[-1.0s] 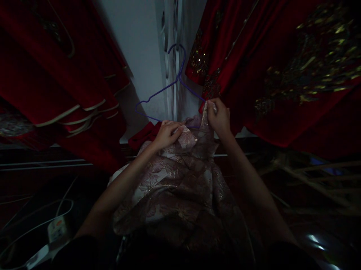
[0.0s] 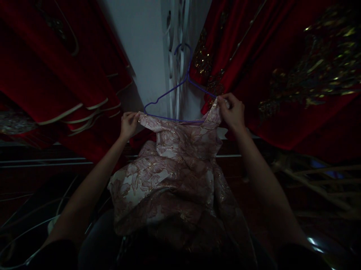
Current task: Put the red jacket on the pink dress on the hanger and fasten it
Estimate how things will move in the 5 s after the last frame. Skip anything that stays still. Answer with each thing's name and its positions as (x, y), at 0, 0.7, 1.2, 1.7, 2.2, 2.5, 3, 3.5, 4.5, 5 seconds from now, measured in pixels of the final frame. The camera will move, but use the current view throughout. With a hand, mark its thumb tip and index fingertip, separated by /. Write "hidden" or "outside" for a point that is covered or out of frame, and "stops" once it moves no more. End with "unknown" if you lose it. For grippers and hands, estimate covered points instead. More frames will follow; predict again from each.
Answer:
small red jacket with jeweled clasps: (142, 140) (142, 140) (144, 138) (142, 129) (139, 133) (139, 133) (143, 118) (154, 122) (151, 119) (147, 119)
left hand: (138, 115)/(139, 116) (153, 96)/(154, 102) (154, 130)/(151, 127) (140, 109)/(141, 111) (138, 120)/(139, 122) (144, 127)/(141, 127) (147, 95)/(144, 91) (169, 88)/(166, 83) (169, 86)/(168, 93) (162, 82)/(162, 92)
right hand: (220, 98)/(218, 101) (217, 99)/(216, 102) (217, 99)/(215, 103) (217, 99)/(215, 103) (216, 100)/(215, 104) (216, 100)/(215, 103) (216, 102)/(215, 105) (214, 103)/(213, 107) (201, 88)/(206, 95) (172, 109)/(168, 114)

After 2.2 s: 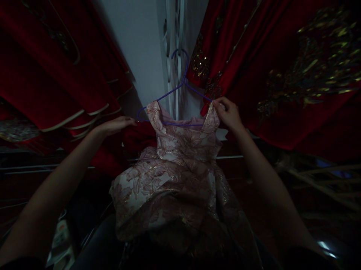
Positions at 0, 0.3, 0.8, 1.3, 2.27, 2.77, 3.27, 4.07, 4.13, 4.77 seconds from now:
pink brocade dress: (178, 180) (178, 180) (178, 177) (180, 180) (176, 180) (173, 179) (171, 179) (171, 180) (170, 180) (173, 185)
small red jacket with jeweled clasps: (139, 137) (139, 137) (143, 122) (153, 126) (150, 123) (147, 123) (146, 125) (145, 128) (145, 128) (153, 118)
left hand: (138, 124)/(139, 125) (144, 130)/(141, 130) (146, 99)/(144, 96) (167, 92)/(165, 87) (168, 90)/(167, 96) (161, 86)/(161, 96) unknown
right hand: (214, 102)/(213, 106) (215, 102)/(213, 105) (214, 104)/(214, 107) (212, 105)/(212, 109) (199, 91)/(204, 98) (171, 112)/(167, 117) (170, 103)/(163, 106) (170, 115)/(173, 113) (168, 111)/(172, 111) (188, 97)/(184, 95)

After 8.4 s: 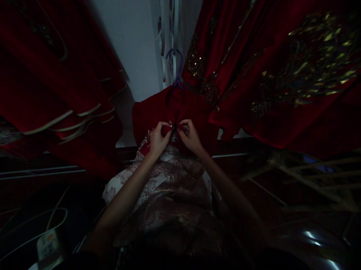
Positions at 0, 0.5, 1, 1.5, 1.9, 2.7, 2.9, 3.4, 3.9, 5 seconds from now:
left hand: (171, 130)/(169, 126) (169, 131)/(171, 127) (168, 132)/(171, 127) (174, 128)/(174, 127) (176, 130)/(176, 128) (175, 134)/(174, 128) (168, 145)/(166, 139) (189, 152)/(184, 132) (182, 145)/(178, 137) (153, 135)/(148, 129)
right hand: (179, 130)/(180, 124) (175, 130)/(176, 124) (176, 128)/(175, 125) (179, 126)/(176, 121) (179, 127)/(177, 120) (176, 150)/(182, 129) (185, 150)/(185, 134) (205, 125)/(201, 122) (190, 135)/(186, 133) (167, 137)/(165, 135)

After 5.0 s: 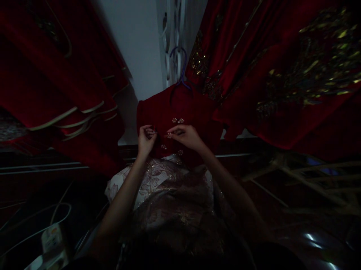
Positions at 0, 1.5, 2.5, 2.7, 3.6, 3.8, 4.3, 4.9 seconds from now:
left hand: (156, 133)/(150, 127) (156, 131)/(155, 128) (166, 154)/(166, 150) (165, 153)/(165, 150) stops
right hand: (170, 136)/(168, 134) (161, 129)/(158, 127) (179, 154)/(176, 148) (173, 155)/(173, 151) (168, 151)/(169, 149) (169, 153)/(168, 151) (169, 154)/(166, 152) (171, 155)/(165, 151)

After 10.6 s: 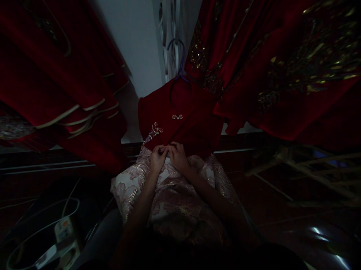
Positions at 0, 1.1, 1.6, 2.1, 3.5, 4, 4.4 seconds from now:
left hand: (167, 149)/(165, 148) (163, 148)/(159, 146) (167, 149)/(165, 147) (167, 149)/(164, 148) (159, 129)/(161, 127) (177, 129)/(176, 130) (179, 119)/(180, 116)
right hand: (171, 150)/(167, 147) (179, 150)/(177, 148) (175, 149)/(171, 146) (174, 150)/(169, 145) (179, 153)/(175, 148) (176, 152)/(173, 147) (177, 152)/(172, 148)

